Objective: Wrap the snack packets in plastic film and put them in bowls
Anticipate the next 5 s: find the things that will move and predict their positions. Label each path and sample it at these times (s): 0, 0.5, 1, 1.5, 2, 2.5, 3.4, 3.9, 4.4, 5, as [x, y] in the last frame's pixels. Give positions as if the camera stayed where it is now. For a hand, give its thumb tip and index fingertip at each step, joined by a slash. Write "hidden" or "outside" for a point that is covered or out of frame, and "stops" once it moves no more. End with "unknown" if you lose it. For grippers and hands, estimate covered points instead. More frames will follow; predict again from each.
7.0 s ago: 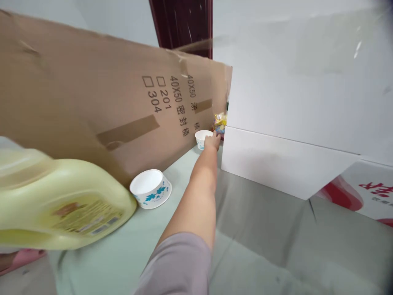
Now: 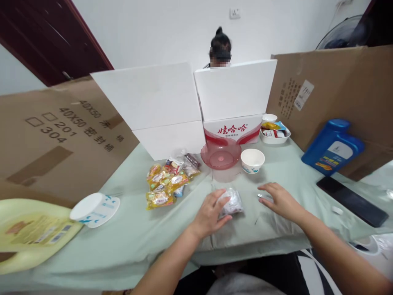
dark red and white snack packet: [231, 202] [229, 203] [229, 204] [227, 202] [236, 198] [236, 198] [233, 197] [220, 166] [216, 155] [216, 155]
clear plastic film sheet: [232, 201] [228, 200] [223, 200] [221, 190] [240, 211] [233, 220] [234, 216] stops
left hand: [230, 216]/[230, 198] [225, 213]/[222, 199] [211, 202]/[209, 194] [203, 197]/[204, 198] [212, 239]/[220, 242] [214, 222]/[215, 222] [220, 195]/[220, 195] [213, 171]/[212, 175] [222, 206]/[224, 194] [215, 252]/[222, 242]
right hand: [262, 198]/[258, 189] [249, 204]/[240, 201] [271, 195]/[266, 191] [243, 197]/[241, 197] [270, 201]/[265, 196] [251, 216]/[252, 214] [239, 203]/[237, 189] [243, 196]/[239, 191] [236, 209]/[235, 194] [253, 228]/[248, 214]

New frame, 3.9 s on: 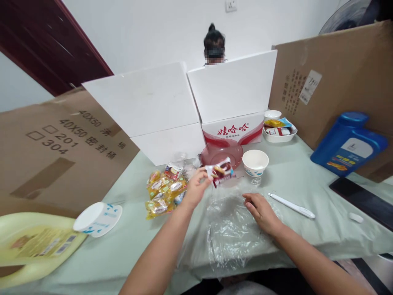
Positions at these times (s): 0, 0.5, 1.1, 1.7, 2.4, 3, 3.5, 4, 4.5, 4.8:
dark red and white snack packet: [220, 170] [216, 158] stops
clear plastic film sheet: [236, 229] [236, 229] [236, 229] [236, 226] [231, 216] [236, 214] [235, 215] [236, 216] [235, 213] [233, 211]
left hand: [212, 177]/[212, 181] [224, 213]/[225, 200] [217, 265]/[225, 254] [205, 227]/[205, 234] [201, 205]/[197, 202] [213, 238]/[217, 240] [220, 228]/[222, 212] [207, 244]/[213, 239] [199, 214]/[201, 211] [200, 202]/[200, 197]
right hand: [246, 203]/[242, 197] [240, 216]/[238, 200] [258, 239]/[252, 222] [275, 237]/[266, 235] [264, 200]/[264, 203] [270, 198]/[270, 190] [252, 216]/[250, 200] [276, 240]/[269, 225] [276, 213]/[272, 212] [269, 204]/[267, 199]

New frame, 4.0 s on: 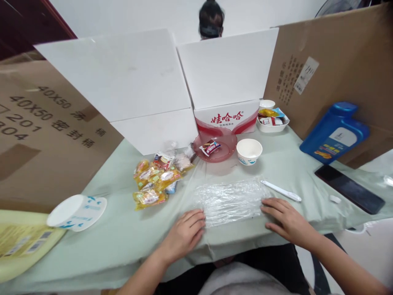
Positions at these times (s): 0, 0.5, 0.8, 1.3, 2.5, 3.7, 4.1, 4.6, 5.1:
clear plastic film sheet: [231, 202] [230, 199] [228, 198] [229, 197] [232, 198] [230, 193] [228, 189] [224, 193] hidden
left hand: [202, 230]/[207, 225] [193, 202]/[195, 200] [193, 191]/[193, 186] [213, 202]/[213, 190] [230, 237]/[240, 219] [220, 205]/[231, 204] [222, 202]/[230, 194] [219, 198]/[224, 194] [219, 199]/[223, 197]
right hand: [267, 222]/[260, 210] [268, 198]/[264, 197] [261, 190]/[259, 186] [254, 229]/[246, 202] [229, 181]/[228, 176] [238, 197]/[235, 198] [234, 180]/[235, 181] [228, 194]/[222, 190] [244, 153]/[244, 152]

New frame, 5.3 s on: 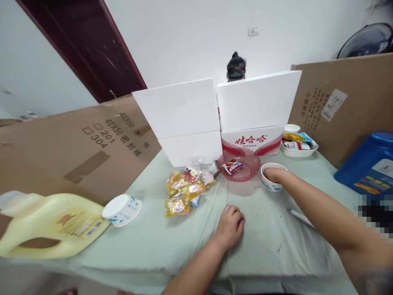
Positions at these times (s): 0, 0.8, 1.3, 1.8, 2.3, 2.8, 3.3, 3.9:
red and white snack packet: [191, 174] [195, 158] [255, 225] [253, 225] [249, 222] [262, 215] [258, 219] [257, 215]
clear plastic film sheet: hidden [197, 157] [258, 222] [255, 221] [249, 218] [249, 210] [246, 215] [258, 230]
left hand: [241, 222]/[246, 222] [194, 165]/[194, 160] [260, 245]/[256, 227] [252, 229]/[249, 217] [252, 231]/[252, 211] [229, 211]/[231, 208] [235, 210]/[239, 212] [249, 256]/[258, 258]
right hand: [263, 181]/[264, 178] [296, 220]/[287, 214] [291, 215]/[286, 212] [268, 224]/[262, 221] [257, 225]/[253, 214] [274, 211]/[267, 208] [269, 211]/[266, 211] [271, 236]/[260, 226]

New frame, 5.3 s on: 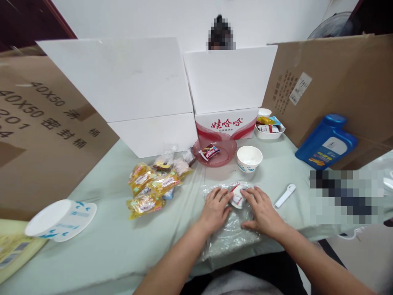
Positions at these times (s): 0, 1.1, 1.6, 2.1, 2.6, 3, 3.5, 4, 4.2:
red and white snack packet: [237, 196] [275, 169] [214, 154] stops
clear plastic film sheet: [232, 228] [232, 228] [232, 228] [231, 220] [235, 220] [230, 220] [228, 221] [227, 205] [225, 201]
left hand: [229, 208]/[233, 195] [232, 220]/[227, 195] [231, 220]/[226, 195] [223, 213]/[221, 194] [228, 224]/[226, 199] [206, 215]/[207, 201] [199, 261]/[213, 255] [199, 203]/[197, 212] [199, 199]/[196, 207]
right hand: [243, 222]/[241, 192] [269, 172]/[272, 162] [226, 188]/[222, 179] [233, 222]/[231, 196] [242, 194]/[243, 182] [253, 206]/[248, 189] [273, 243]/[258, 236] [257, 193]/[255, 187] [252, 187]/[253, 182]

